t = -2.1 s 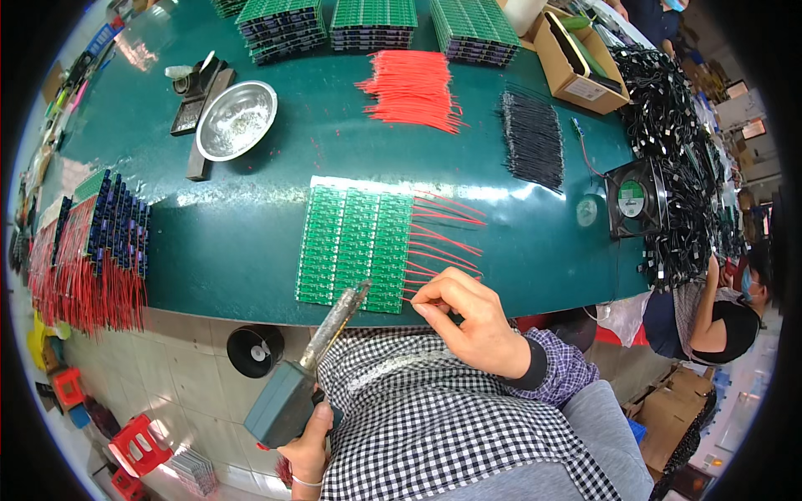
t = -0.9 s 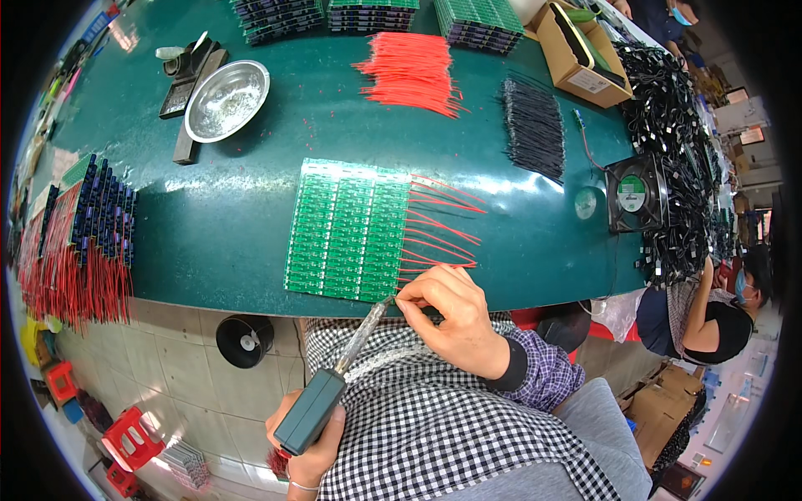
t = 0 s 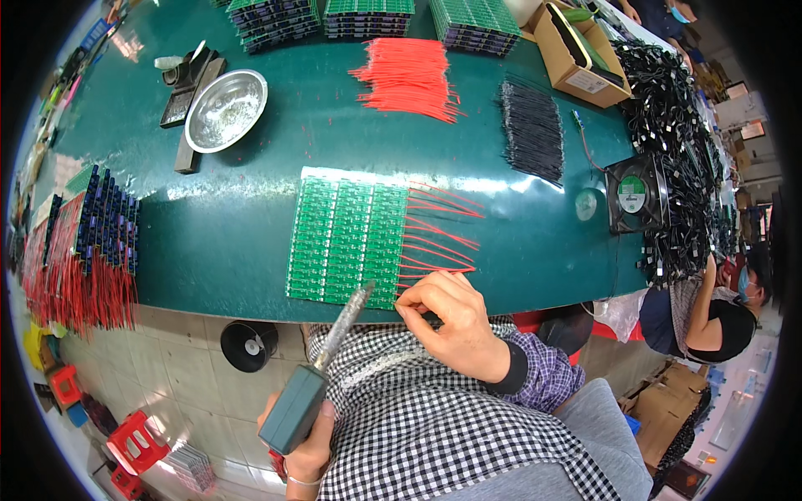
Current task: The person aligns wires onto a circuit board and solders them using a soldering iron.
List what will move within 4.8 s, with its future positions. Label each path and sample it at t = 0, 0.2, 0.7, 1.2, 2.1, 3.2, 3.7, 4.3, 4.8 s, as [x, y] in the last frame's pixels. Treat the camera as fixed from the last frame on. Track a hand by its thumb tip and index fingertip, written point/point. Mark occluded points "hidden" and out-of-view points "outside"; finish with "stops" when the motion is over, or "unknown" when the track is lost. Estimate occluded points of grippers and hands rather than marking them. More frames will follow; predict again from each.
soldering gun: [305, 391] [244, 348] [155, 225] [197, 270] [212, 277] [236, 281] [305, 310] [325, 302] [315, 315]
red wire: [399, 308] [404, 309] [430, 316] stops
small bunch of black wires: hidden hidden hidden [524, 149] [525, 137] [456, 151] [417, 196] stops
left hand: [329, 405]/[311, 398] [266, 362]/[233, 343] [189, 238]/[172, 224] [230, 287]/[206, 267] [245, 293]/[224, 273] [283, 316]/[247, 273] [324, 336]/[294, 302] [341, 323]/[327, 305] [335, 334]/[320, 315]
right hand: [405, 308]/[407, 307] [410, 311]/[414, 308] [526, 201]/[529, 194] [524, 149]/[526, 143] [532, 142]/[532, 136] [471, 181]/[464, 168] [434, 213]/[421, 196] [429, 220]/[420, 198] [428, 220]/[421, 199]

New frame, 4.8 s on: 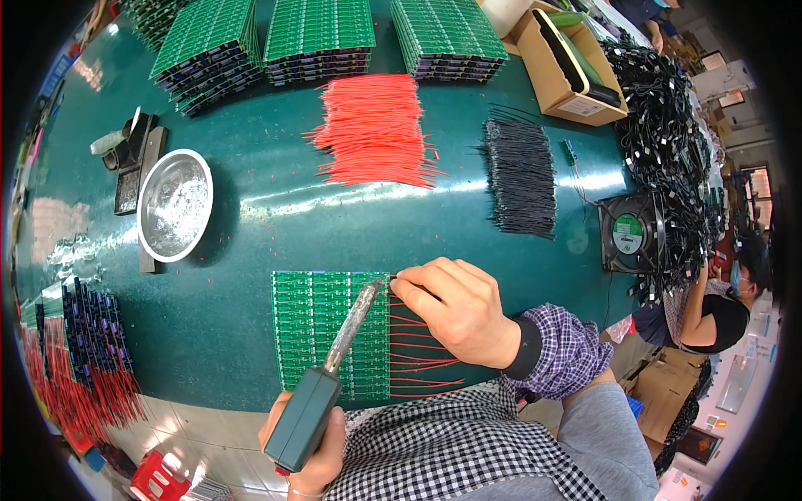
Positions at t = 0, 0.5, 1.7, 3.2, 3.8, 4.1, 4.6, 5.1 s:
soldering gun: [312, 400] [312, 400] [313, 406] [314, 412] [313, 412] [320, 411] [314, 417] [320, 411]
small bunch of black wires: [399, 279] [401, 281] [400, 288] [399, 299] [398, 305] stops
left hand: [335, 413]/[317, 400] [336, 413]/[317, 399] [335, 421]/[315, 406] [337, 427]/[321, 413] stops
right hand: [412, 302]/[403, 283] [412, 303]/[401, 285] [411, 311]/[402, 292] [410, 321]/[400, 303] [412, 334]/[401, 311] stops

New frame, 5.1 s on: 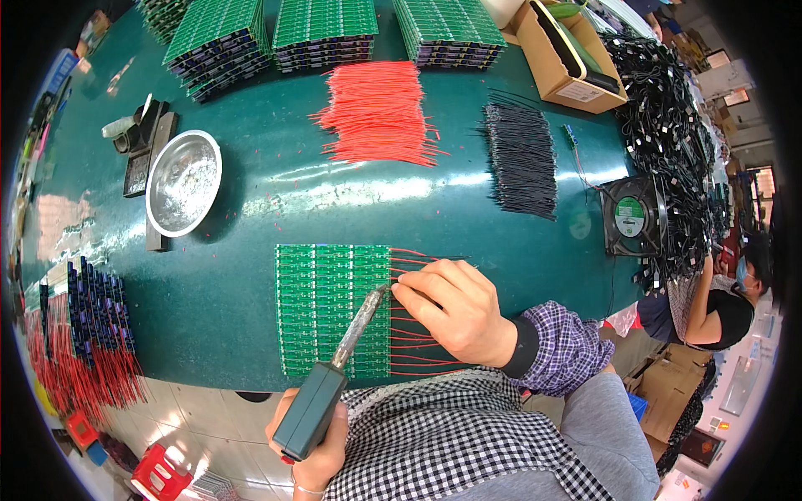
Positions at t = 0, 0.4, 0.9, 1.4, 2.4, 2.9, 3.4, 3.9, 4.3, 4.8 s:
soldering gun: [320, 392] [313, 396] [310, 400] [321, 400] [322, 400] [316, 405] [317, 406] [324, 406] [294, 411] [166, 366]
small bunch of black wires: [400, 282] [399, 282] [399, 290] [399, 292] [399, 291] [399, 290] [400, 297] stops
left hand: [337, 408]/[321, 396] [336, 412]/[318, 398] [336, 415]/[315, 400] [340, 417]/[322, 405] [341, 415]/[325, 404] [339, 418]/[323, 408] [340, 420]/[322, 408] [342, 423]/[326, 410] [314, 418]/[288, 403] [206, 372]/[170, 353]
right hand: [413, 309]/[402, 287] [411, 308]/[402, 286] [411, 316]/[403, 297] [412, 316]/[403, 298] [413, 317]/[401, 296] [413, 314]/[401, 295] [416, 324]/[402, 304] stops

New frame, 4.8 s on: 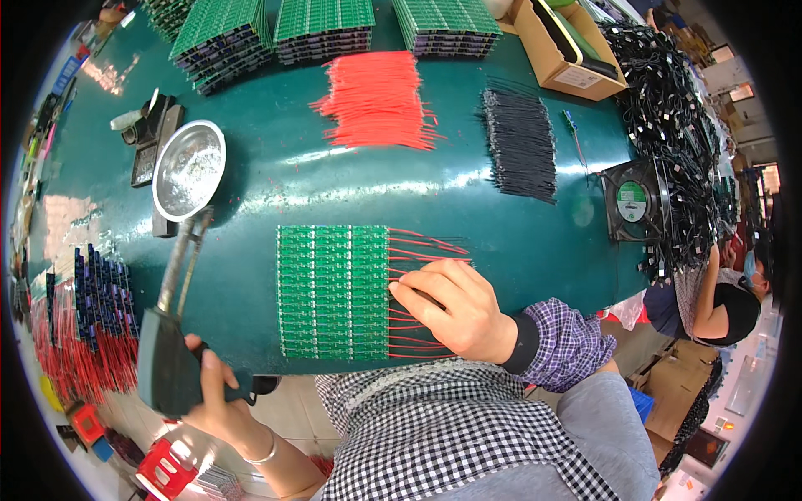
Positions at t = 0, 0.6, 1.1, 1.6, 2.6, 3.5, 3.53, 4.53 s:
soldering gun: [168, 346] [313, 398] [322, 397] [315, 402] [324, 401] [318, 405] stops
small bunch of black wires: [399, 281] [401, 290] [401, 290] [400, 289] [400, 296] [401, 296] [401, 296] [401, 307]
left hand: [206, 352]/[173, 333] [334, 412]/[315, 399] [340, 414]/[324, 402] [339, 416]/[323, 408] [344, 415]/[327, 400] [339, 417]/[324, 407] stops
right hand: [414, 307]/[400, 286] [415, 317]/[403, 295] [414, 316]/[402, 294] [414, 314]/[401, 294] [413, 318]/[400, 301] [414, 319]/[400, 300] [413, 319]/[400, 300] [411, 327]/[403, 316]

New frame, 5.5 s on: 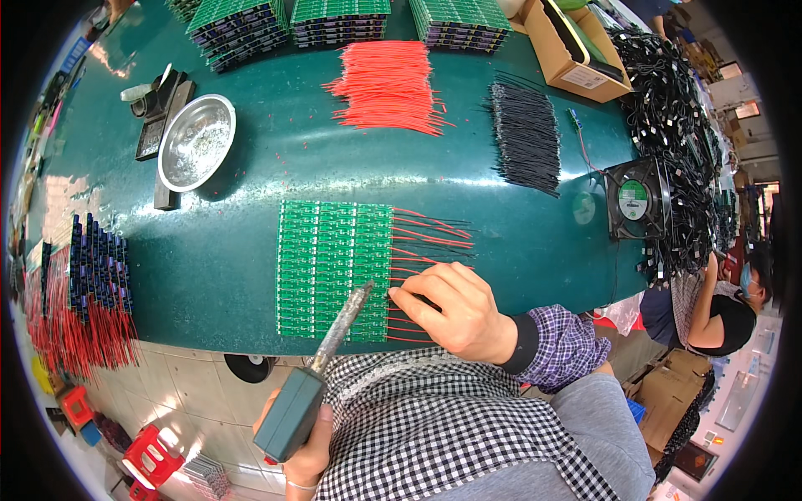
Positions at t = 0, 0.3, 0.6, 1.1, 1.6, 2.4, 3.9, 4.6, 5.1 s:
soldering gun: [299, 396] [231, 398] [282, 390] [313, 396] [251, 401] [151, 320] [312, 402] [306, 408] [315, 405]
left hand: [323, 410]/[306, 396] [271, 394]/[243, 381] [308, 400]/[287, 385] [329, 414]/[315, 399] [277, 407]/[248, 393] [189, 340]/[158, 309] [333, 412]/[318, 404] [330, 417]/[314, 408] [333, 419]/[318, 407]

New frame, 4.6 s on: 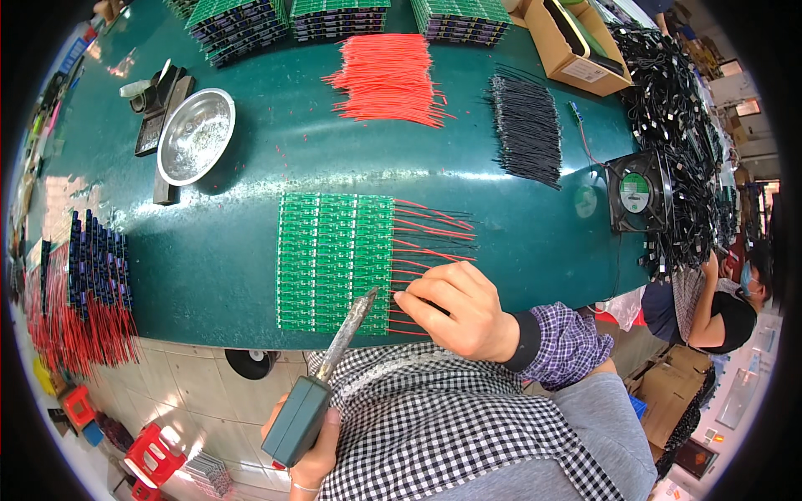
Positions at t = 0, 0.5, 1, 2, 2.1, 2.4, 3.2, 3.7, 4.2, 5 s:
soldering gun: [307, 403] [316, 401] [316, 405] [315, 409] [315, 410] [319, 407] [310, 412] [317, 415] [314, 421] [305, 419]
small bunch of black wires: [403, 291] [402, 292] [402, 293] [402, 305] [403, 306] [402, 305] [404, 304] [403, 310] stops
left hand: [331, 412]/[315, 403] [334, 414]/[319, 403] [334, 416]/[322, 406] [335, 418]/[320, 410] [336, 420]/[320, 411] [337, 419]/[322, 410] [333, 420]/[317, 414] [335, 425]/[320, 416] [337, 428]/[321, 420] [333, 426]/[308, 420]
right hand: [414, 311]/[404, 294] [414, 313]/[405, 297] [413, 312]/[405, 296] [413, 324]/[402, 310] [414, 323]/[402, 310] [414, 323]/[401, 309] [410, 318]/[402, 310] [411, 324]/[401, 316] [408, 322]/[400, 314] [416, 336]/[395, 315]

